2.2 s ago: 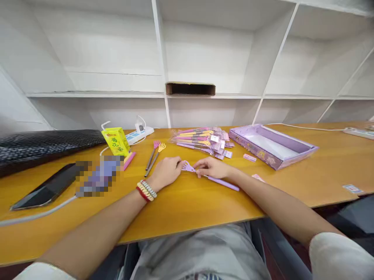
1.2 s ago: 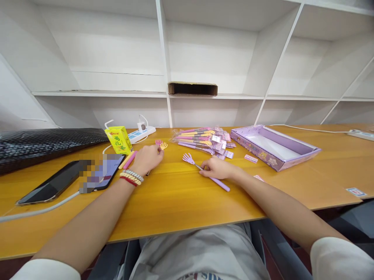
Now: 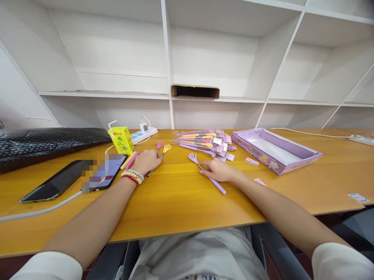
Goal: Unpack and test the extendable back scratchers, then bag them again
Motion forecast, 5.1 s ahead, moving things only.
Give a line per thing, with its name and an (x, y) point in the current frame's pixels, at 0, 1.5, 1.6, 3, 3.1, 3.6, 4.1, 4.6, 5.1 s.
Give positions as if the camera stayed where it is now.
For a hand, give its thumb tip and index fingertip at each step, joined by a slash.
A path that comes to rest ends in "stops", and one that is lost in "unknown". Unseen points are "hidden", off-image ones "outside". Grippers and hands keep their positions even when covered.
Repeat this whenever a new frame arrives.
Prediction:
purple back scratcher: (206, 173) (206, 173) (206, 173) (191, 178) (188, 179) (186, 177) stops
left hand: (162, 157)/(158, 159) (163, 155)/(160, 156) (165, 156)/(162, 156) (200, 185)/(199, 182) (198, 181)/(197, 181) (193, 175)/(185, 176) stops
right hand: (202, 172)/(203, 170) (205, 168)/(207, 170) (209, 166)/(209, 168) (234, 162)/(233, 158) (234, 162)/(233, 158) (232, 164)/(233, 161) (234, 159)/(233, 159) (263, 148)/(267, 148) unknown

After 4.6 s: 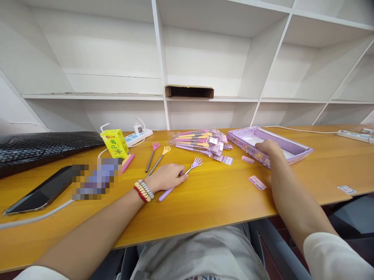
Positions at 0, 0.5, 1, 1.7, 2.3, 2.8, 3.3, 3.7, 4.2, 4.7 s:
purple back scratcher: (182, 177) (182, 177) (182, 177) (181, 177) (176, 176) (177, 175) (179, 170) (183, 173) (197, 173) (212, 158)
clear plastic bag: hidden hidden (257, 141) (203, 157) (201, 167) (203, 165) (200, 168) (199, 172) (189, 169) (187, 173)
left hand: (188, 175)/(180, 179) (188, 175)/(181, 179) (188, 176)/(180, 179) (188, 176)/(179, 179) (181, 173)/(174, 178) (179, 170)/(174, 176) (183, 164)/(177, 171) (188, 169)/(182, 175) (193, 174)/(196, 174) (196, 190)/(195, 175)

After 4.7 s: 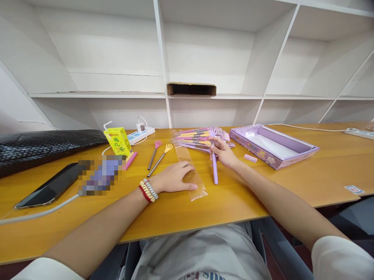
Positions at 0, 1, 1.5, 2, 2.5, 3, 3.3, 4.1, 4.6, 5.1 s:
purple back scratcher: (214, 156) (207, 157) (219, 153) (216, 153) (212, 160) (211, 164) (219, 158) (214, 161) (211, 163) (210, 159)
clear plastic bag: (189, 171) (187, 161) (199, 162) (203, 207) (196, 212) (179, 211) (171, 157) (191, 164) (192, 165) (163, 141)
left hand: (197, 188)/(197, 172) (194, 168)/(193, 178) (199, 180)/(197, 182) (191, 162)/(193, 170) (192, 162)/(190, 167) (195, 165)/(196, 165) (188, 161)/(194, 158) (186, 156)/(184, 158) (198, 170)/(195, 164) (161, 138)/(161, 139)
right hand: (210, 147)/(208, 140) (199, 163)/(199, 165) (210, 143)/(213, 148) (206, 148)/(208, 153) (201, 159)/(201, 160) (200, 163)/(201, 164) (212, 142)/(213, 147) (199, 159)/(200, 157) (198, 165)/(197, 160) (205, 158)/(203, 150)

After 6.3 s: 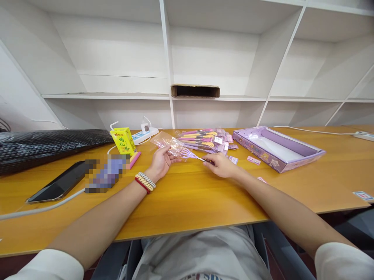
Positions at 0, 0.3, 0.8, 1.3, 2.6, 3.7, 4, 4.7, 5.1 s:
purple back scratcher: (206, 162) (205, 160) (205, 159) (202, 160) (186, 155) (192, 159) (192, 157) (192, 161) (190, 153)
clear plastic bag: (168, 145) (168, 146) (172, 144) (178, 150) (179, 150) (187, 143) (185, 140) (187, 146) (187, 145)
left hand: (172, 146)/(174, 147) (175, 147)/(180, 146) (173, 145)/(177, 148) (186, 153)/(188, 154) (190, 159)/(189, 159) (198, 172)/(197, 158) (198, 171)/(196, 156) (198, 169)/(196, 162) (198, 170)/(197, 161)
right hand: (205, 164)/(201, 163) (205, 162)/(201, 160) (205, 162)/(209, 167) (203, 163)/(200, 164) (200, 181)/(194, 154) (200, 189)/(195, 151) (200, 187)/(197, 148) (199, 190)/(192, 155) (197, 181)/(192, 156)

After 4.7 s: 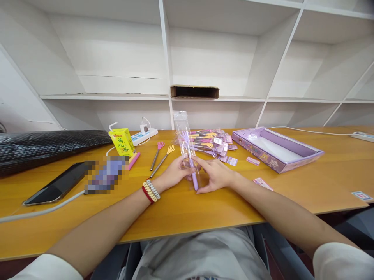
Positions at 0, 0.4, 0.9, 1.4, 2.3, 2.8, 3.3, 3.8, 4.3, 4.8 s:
purple back scratcher: (192, 162) (189, 154) (194, 151) (189, 152) (184, 148) (181, 147) (181, 151) (180, 153) (182, 150) (184, 151)
clear plastic bag: (186, 147) (187, 146) (194, 146) (186, 144) (182, 142) (176, 142) (177, 145) (177, 149) (179, 145) (181, 146)
left hand: (198, 170)/(195, 162) (198, 171)/(196, 162) (196, 165)/(198, 164) (195, 164)/(196, 162) (192, 161)/(193, 160) (194, 161)/(193, 161) (193, 159)/(191, 159) (193, 161)/(192, 161) stops
right hand: (199, 191)/(191, 156) (197, 182)/(191, 157) (197, 180)/(191, 158) (197, 180)/(191, 159) (197, 178)/(194, 176) (198, 166)/(200, 171) (195, 180)/(195, 170) (198, 171)/(199, 172) (195, 175)/(198, 173) (195, 171)/(198, 171)

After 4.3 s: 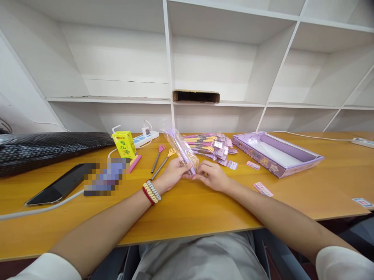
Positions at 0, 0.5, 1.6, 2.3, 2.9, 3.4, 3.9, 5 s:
purple back scratcher: (183, 153) (185, 154) (195, 152) (190, 148) (197, 153) (199, 153) (200, 159) (202, 158)
clear plastic bag: (180, 149) (183, 149) (196, 148) (192, 144) (201, 149) (203, 153) (202, 161) (204, 161)
small purple label card: (232, 165) (232, 165) (232, 165) (232, 165) (232, 165) (233, 166) (229, 146) (236, 145)
left hand: (195, 165)/(194, 164) (195, 166)/(196, 166) (200, 177)/(200, 168) (196, 172)/(194, 162) (186, 168)/(189, 159) (188, 170)/(189, 161) (189, 174)/(190, 166) (187, 171)/(188, 164)
right hand: (195, 178)/(198, 177) (196, 174)/(199, 175) (199, 173)/(200, 164) (206, 167)/(208, 165) (235, 166)/(237, 161) (234, 170)/(234, 163) (227, 149)/(229, 147) (231, 146)/(238, 143)

